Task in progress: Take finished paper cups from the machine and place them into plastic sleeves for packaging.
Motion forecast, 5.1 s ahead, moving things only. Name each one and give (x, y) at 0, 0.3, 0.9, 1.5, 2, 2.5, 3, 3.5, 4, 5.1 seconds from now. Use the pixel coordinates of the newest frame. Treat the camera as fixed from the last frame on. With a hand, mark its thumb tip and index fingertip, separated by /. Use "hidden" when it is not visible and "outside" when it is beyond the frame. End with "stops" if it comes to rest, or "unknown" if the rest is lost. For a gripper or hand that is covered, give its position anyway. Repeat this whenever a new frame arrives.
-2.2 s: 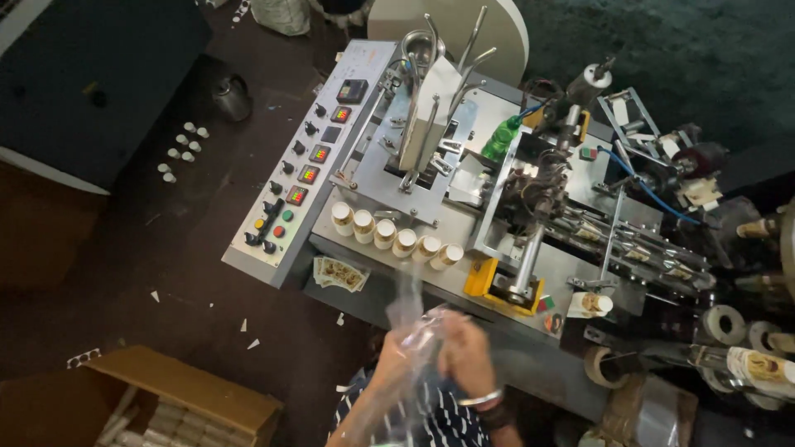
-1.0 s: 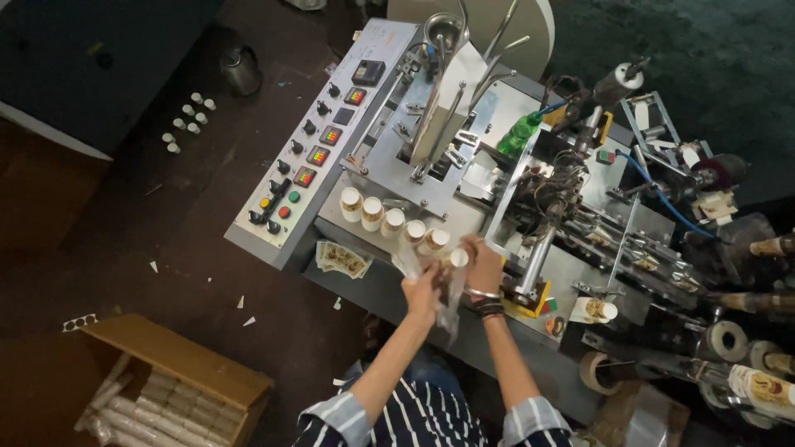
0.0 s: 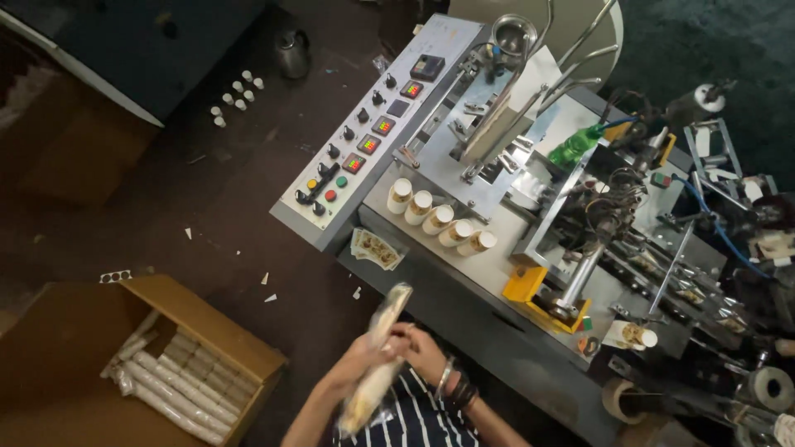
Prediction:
short stack of paper cups: (477, 243) (477, 243) (477, 243) (477, 243) (477, 243) (477, 243) (465, 289) (404, 359) hidden hidden
clear plastic sleeve: hidden hidden (442, 368) (462, 367) (428, 369) (465, 326) (453, 330) (399, 360) hidden hidden
bunch of clear plastic sleeves: (390, 313) (266, 391) (443, 290) (452, 295) (455, 292) (442, 269) (428, 278) (421, 294) (285, 372) (485, 313)
left hand: (393, 353)/(396, 345) (267, 404)/(254, 390) (456, 325)/(455, 327) (471, 326)/(474, 333) (473, 332)/(472, 340) (469, 292)/(472, 293) (446, 287)/(450, 289) (422, 328)/(424, 326) (324, 370)/(315, 360) (468, 325)/(466, 326)
right hand: (392, 342)/(388, 331) (404, 335)/(398, 328) (478, 325)/(476, 340) (513, 331)/(498, 327) (491, 332)/(480, 341) (499, 281)/(493, 279) (469, 271)/(473, 264) (454, 312)/(436, 315) (403, 330)/(394, 332) (491, 323)/(490, 323)

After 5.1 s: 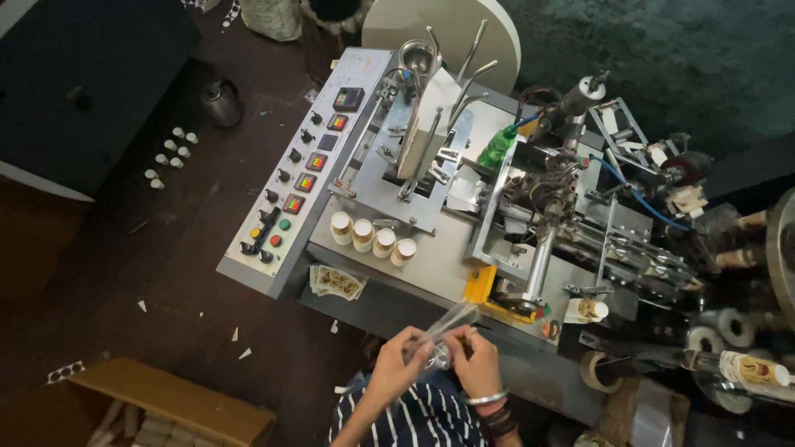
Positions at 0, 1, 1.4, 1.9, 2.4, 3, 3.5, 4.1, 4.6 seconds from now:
short stack of paper cups: (402, 252) (402, 252) (402, 252) (413, 261) (356, 373) (306, 436) hidden hidden hidden
clear plastic sleeve: (435, 354) (409, 365) (393, 367) (423, 316) (360, 376) (307, 435) hidden hidden hidden
clear plastic sleeve: hidden hidden hidden hidden hidden hidden hidden (443, 342) (444, 325)
bunch of clear plastic sleeves: (441, 328) (403, 306) (445, 345) (377, 275) (384, 298) (333, 362) (383, 354) (412, 357) (378, 347)
left hand: (426, 343)/(426, 345) (413, 346)/(412, 352) (409, 392)/(411, 386) (397, 275)/(398, 280) (393, 328)/(396, 329) (320, 402)/(317, 397) (379, 379)/(367, 368) (411, 374)/(408, 347) (395, 343)/(399, 335)
right hand: (451, 337)/(451, 336) (444, 334)/(436, 346) (421, 385)/(417, 384) (420, 257)/(421, 246) (399, 337)/(383, 350) (363, 363)/(358, 361) (405, 329)/(389, 320) (461, 325)/(459, 316) (496, 321)/(484, 322)

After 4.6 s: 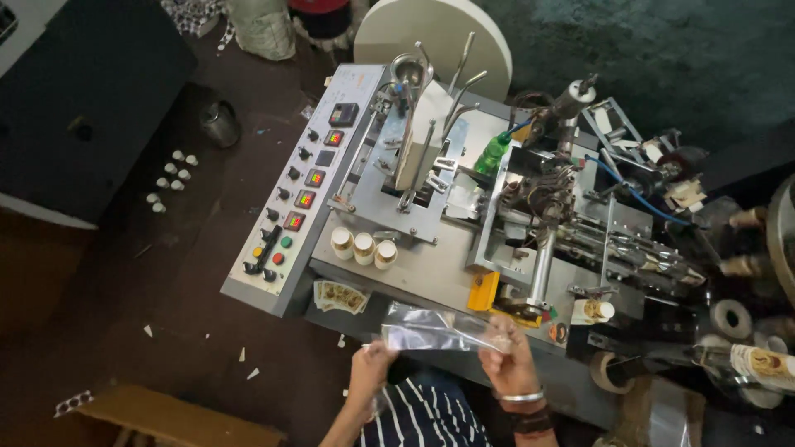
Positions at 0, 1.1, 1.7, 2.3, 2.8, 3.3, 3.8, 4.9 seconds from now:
short stack of paper cups: (385, 255) (385, 255) (391, 300) (393, 374) hidden hidden hidden hidden
clear plastic sleeve: (441, 330) (414, 404) (392, 338) (388, 372) hidden hidden hidden hidden
bunch of clear plastic sleeves: (376, 354) hidden hidden hidden hidden hidden hidden (340, 343)
stack of printed paper cups: (594, 310) (594, 310) (594, 310) (594, 310) (594, 310) (580, 323) (559, 379) (388, 306)
left hand: (394, 350)/(397, 342) (397, 375)/(397, 375) (374, 300)/(378, 302) (400, 337)/(402, 339) unknown
right hand: (493, 324)/(481, 325) (411, 376)/(412, 377) (401, 274)/(403, 273) (428, 315)/(420, 311) (473, 376)/(473, 365) (564, 328)/(584, 323) (537, 374)/(558, 369) (372, 325)/(382, 302)

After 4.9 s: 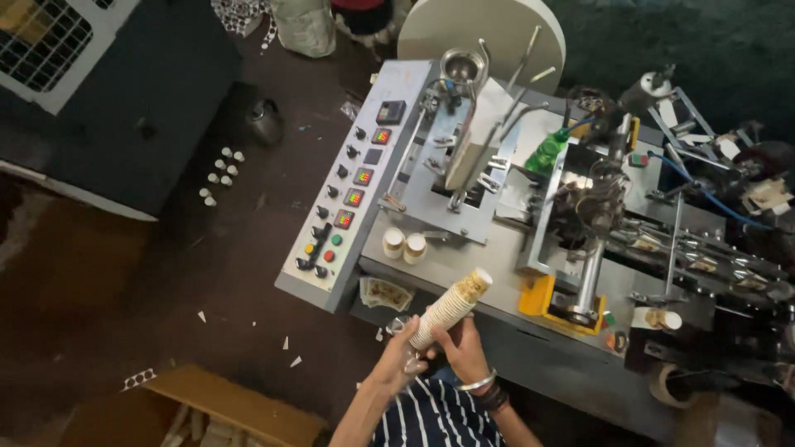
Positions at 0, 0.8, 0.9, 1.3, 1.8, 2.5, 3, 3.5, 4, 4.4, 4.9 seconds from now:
bunch of clear plastic sleeves: (404, 345) (355, 346) (367, 337) (392, 345) (418, 353) (432, 351) (424, 331) hidden hidden hidden hidden
stack of printed paper cups: (450, 309) (424, 244) stops
small stack of printed paper cups: hidden (373, 317) (390, 318) (581, 347) (669, 315) hidden hidden hidden hidden hidden hidden
long stack of paper cups: (656, 319) (656, 319) (656, 319) (656, 319) (626, 346) (589, 379) (491, 345) (427, 341) (416, 330) (394, 341) (396, 339)
short stack of paper cups: hidden hidden hidden hidden hidden hidden hidden hidden hidden (451, 253) (441, 241)
left hand: (413, 317)/(431, 322) (360, 311)/(379, 317) (378, 309)/(399, 319) (459, 341)/(463, 343) (437, 350)/(445, 358) (452, 342)/(458, 346) (452, 326)/(454, 294) (444, 316)/(441, 271) (413, 350)/(403, 299) (400, 338)/(392, 300) (400, 337)/(392, 303)
right hand: (435, 328)/(442, 304) (422, 273)/(443, 254) (431, 293)/(440, 275) (565, 346)/(577, 337) (650, 307)/(676, 313) (575, 367)/(590, 368) (448, 357)/(454, 339) (480, 316)/(456, 308) (435, 299)/(433, 291) (440, 265)/(460, 252) (438, 255)/(463, 234)

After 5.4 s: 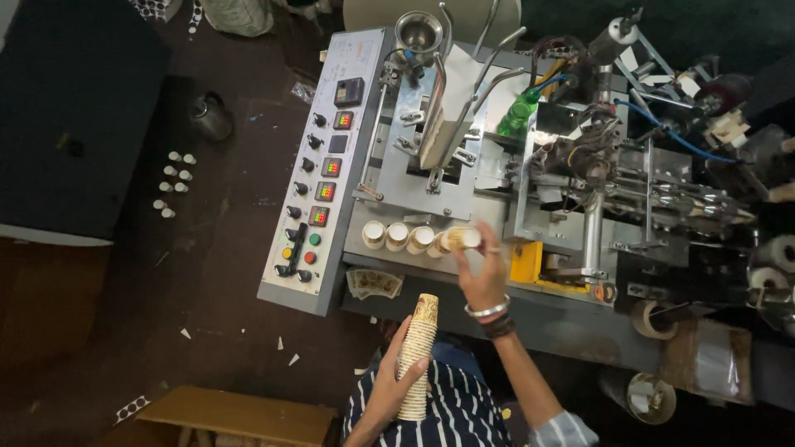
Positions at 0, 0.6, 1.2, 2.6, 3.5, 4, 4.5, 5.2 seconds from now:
bunch of clear plastic sleeves: hidden hidden (396, 380) (431, 375) (453, 350) (465, 361) (479, 374) (452, 410)
long stack of paper cups: (416, 356) (438, 351) (404, 338) (435, 335) (642, 242) hidden hidden (656, 256)
short stack of paper cups: (455, 240) (430, 250) stops
short stack of paper cups: hidden hidden (478, 257) (448, 261) stops
left hand: (426, 358)/(409, 319) (419, 372)/(422, 351) (399, 330)/(411, 333) (424, 328)/(449, 341) (458, 355)/(457, 357) unknown
right hand: (455, 251)/(478, 224) (464, 319)/(468, 293) (463, 270)/(482, 256) (479, 309)/(480, 285) (581, 212)/(596, 206) unknown

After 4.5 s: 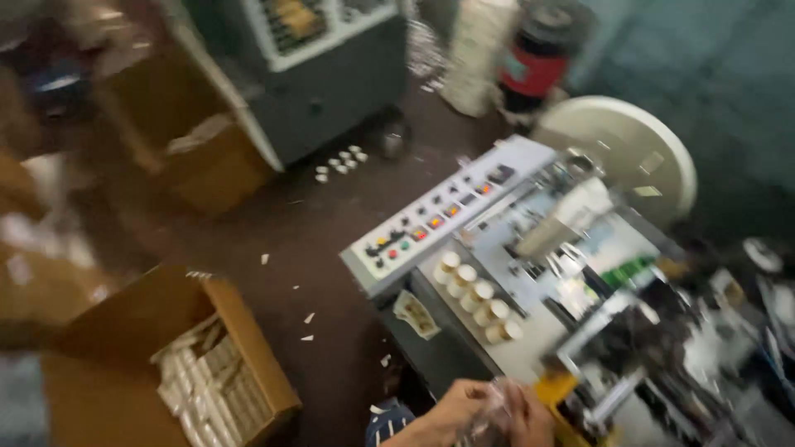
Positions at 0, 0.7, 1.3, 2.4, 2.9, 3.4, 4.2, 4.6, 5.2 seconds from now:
bunch of clear plastic sleeves: (487, 416) (447, 427) (477, 379) hidden hidden hidden hidden hidden hidden
short stack of paper cups: (503, 332) (503, 332) (504, 353) hidden hidden hidden hidden hidden hidden
very long stack of paper cups: hidden hidden hidden outside outside outside (618, 442) (516, 371) (451, 349)
left hand: (494, 395)/(500, 404) (475, 408)/(475, 404) (479, 360)/(485, 360) unknown

